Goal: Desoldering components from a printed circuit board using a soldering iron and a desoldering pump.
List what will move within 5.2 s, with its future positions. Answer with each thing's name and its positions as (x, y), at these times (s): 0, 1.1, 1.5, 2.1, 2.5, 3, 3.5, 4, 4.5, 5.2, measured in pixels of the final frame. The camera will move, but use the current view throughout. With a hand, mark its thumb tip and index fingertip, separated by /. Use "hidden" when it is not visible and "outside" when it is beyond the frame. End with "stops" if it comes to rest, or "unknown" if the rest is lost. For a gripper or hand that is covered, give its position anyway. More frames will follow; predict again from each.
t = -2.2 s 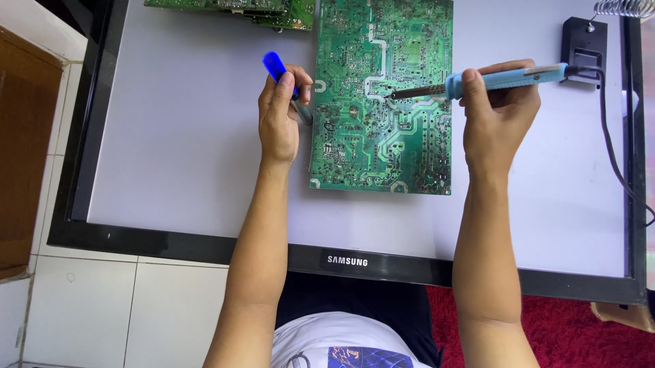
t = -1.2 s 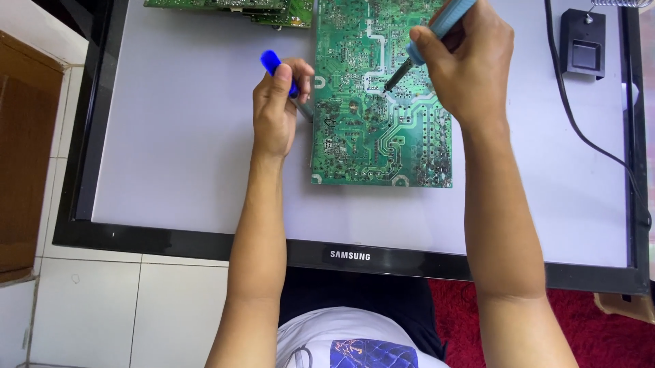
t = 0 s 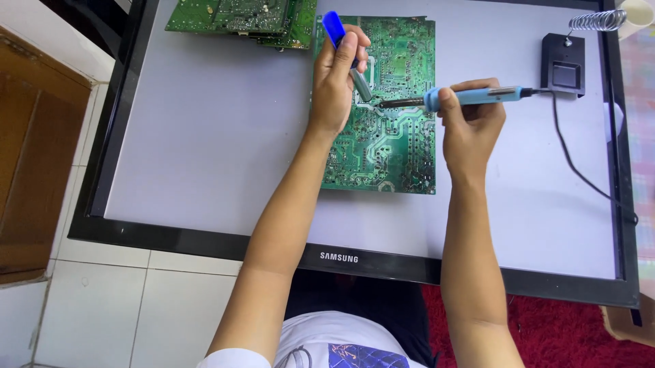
light blue soldering iron: (455, 98) (483, 96) (462, 97) (457, 98) (456, 97) (437, 82) (428, 67) (445, 88) (457, 93) (500, 98)
blue and grey desoldering pump: (348, 58) (282, 63) (272, 104) (272, 95) (270, 96) (262, 88) (285, 69) (332, 61) (356, 63) (322, 62)
left hand: (350, 39)/(365, 43) (295, 51)/(291, 43) (246, 75)/(274, 101) (268, 81)/(282, 86) (264, 83)/(281, 88) (256, 74)/(268, 78) (275, 55)/(290, 59) (329, 42)/(347, 49) (356, 44)/(371, 56) (342, 51)/(337, 42)
right hand: (445, 87)/(455, 92) (486, 81)/(493, 93) (461, 83)/(472, 94) (458, 84)/(466, 94) (459, 83)/(467, 94) (412, 76)/(427, 79) (404, 68)/(419, 68) (428, 81)/(440, 81) (452, 84)/(461, 90) (500, 86)/(509, 95)

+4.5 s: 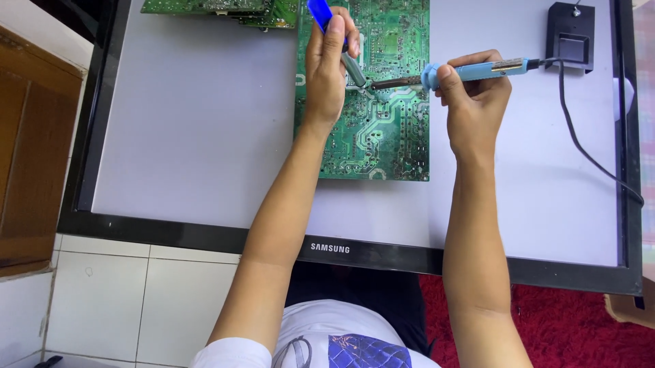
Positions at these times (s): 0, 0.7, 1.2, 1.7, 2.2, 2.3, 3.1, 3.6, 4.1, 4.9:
light blue soldering iron: (450, 75) (496, 79) (468, 82) (454, 83) (442, 83) (442, 84) (453, 83) (450, 83) (448, 83) (424, 51)
blue and grey desoldering pump: (339, 44) (303, 44) (255, 96) (264, 86) (252, 93) (251, 95) (258, 92) (250, 93) (253, 91) (216, 80)
left hand: (336, 23)/(355, 36) (323, 31)/(318, 21) (228, 72)/(263, 97) (268, 74)/(282, 72) (237, 75)/(261, 92) (233, 76)/(262, 100) (265, 76)/(281, 70) (249, 75)/(267, 83) (248, 78)/(269, 81) (204, 70)/(228, 67)
right hand: (444, 64)/(455, 71) (496, 66)/(506, 75) (467, 67)/(477, 78) (456, 70)/(467, 79) (442, 72)/(455, 80) (442, 72)/(454, 78) (453, 70)/(466, 80) (449, 71)/(464, 80) (446, 71)/(461, 80) (399, 39)/(424, 49)

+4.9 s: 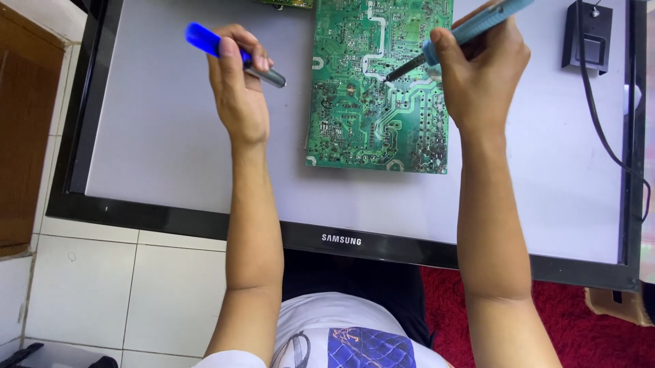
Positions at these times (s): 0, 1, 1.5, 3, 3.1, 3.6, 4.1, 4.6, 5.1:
light blue soldering iron: (458, 37) (454, 40) (444, 36) (525, 71) (519, 70) (482, 73) (479, 74) (471, 73) (454, 68)
blue and grey desoldering pump: (237, 57) (276, 64) (283, 30) (380, 22) (343, 23) (274, 73) (272, 67) (268, 68) (277, 69)
left hand: (226, 44)/(250, 44) (273, 46)/(293, 46) (274, 4)/(296, 5) (410, 17)/(413, 14) (362, 9)/(361, 5) (255, 42)/(284, 72) (270, 52)/(289, 51) (263, 54)/(284, 59) (280, 55)/(294, 50)
right hand: (433, 23)/(458, 35) (432, 30)/(456, 38) (428, 23)/(453, 29) (527, 55)/(534, 68) (522, 54)/(528, 67) (481, 57)/(491, 69) (479, 59)/(490, 70) (473, 58)/(483, 69) (432, 63)/(450, 61)

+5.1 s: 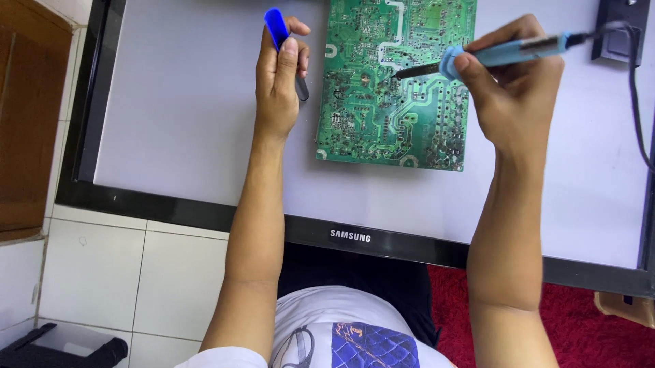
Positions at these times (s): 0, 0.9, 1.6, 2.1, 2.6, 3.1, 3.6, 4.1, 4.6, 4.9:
light blue soldering iron: (479, 58) (487, 49) (495, 62) (495, 61) (480, 37) (477, 25) (492, 49) stops
blue and grey desoldering pump: (288, 56) (267, 60) (267, 59) (266, 59) (268, 60) (256, 30) (359, 15) (370, 16) stops
left hand: (291, 41)/(306, 36) (259, 41)/(274, 39) (260, 42)/(276, 42) (260, 42)/(276, 40) (260, 42)/(276, 40) (240, 13)/(259, 9) outside outside outside outside
right hand: (454, 52)/(474, 50) (468, 36)/(485, 41) (499, 47)/(512, 56) (498, 45)/(510, 57) (458, 20)/(481, 31) (467, 10)/(486, 15) (485, 30)/(497, 40) (491, 32)/(506, 41) (496, 28)/(507, 47) (496, 32)/(505, 51)

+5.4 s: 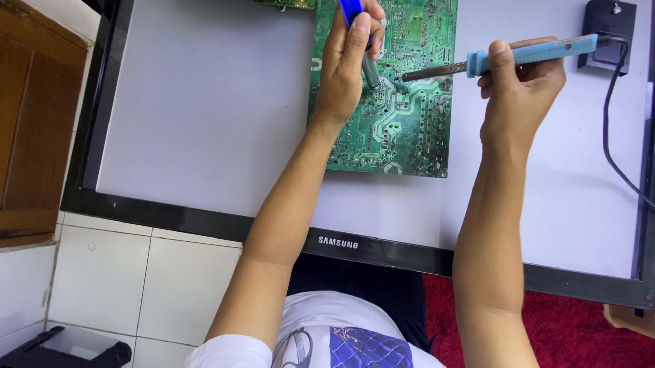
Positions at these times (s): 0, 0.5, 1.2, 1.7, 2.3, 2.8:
light blue soldering iron: (497, 60) (509, 58) (462, 64) (464, 65) (453, 69) (432, 49)
blue and grey desoldering pump: (361, 39) (341, 31) (269, 71) (261, 65) (263, 67) (266, 67)
left hand: (363, 20)/(383, 20) (364, 27)/(359, 20) (251, 49)/(281, 68) (252, 50)/(269, 48) (258, 53)/(274, 53) (262, 55)/(278, 50)
right hand: (499, 39)/(510, 55) (515, 37)/(522, 50) (453, 48)/(467, 61) (455, 47)/(472, 64) (439, 55)/(459, 64) (406, 46)/(426, 49)

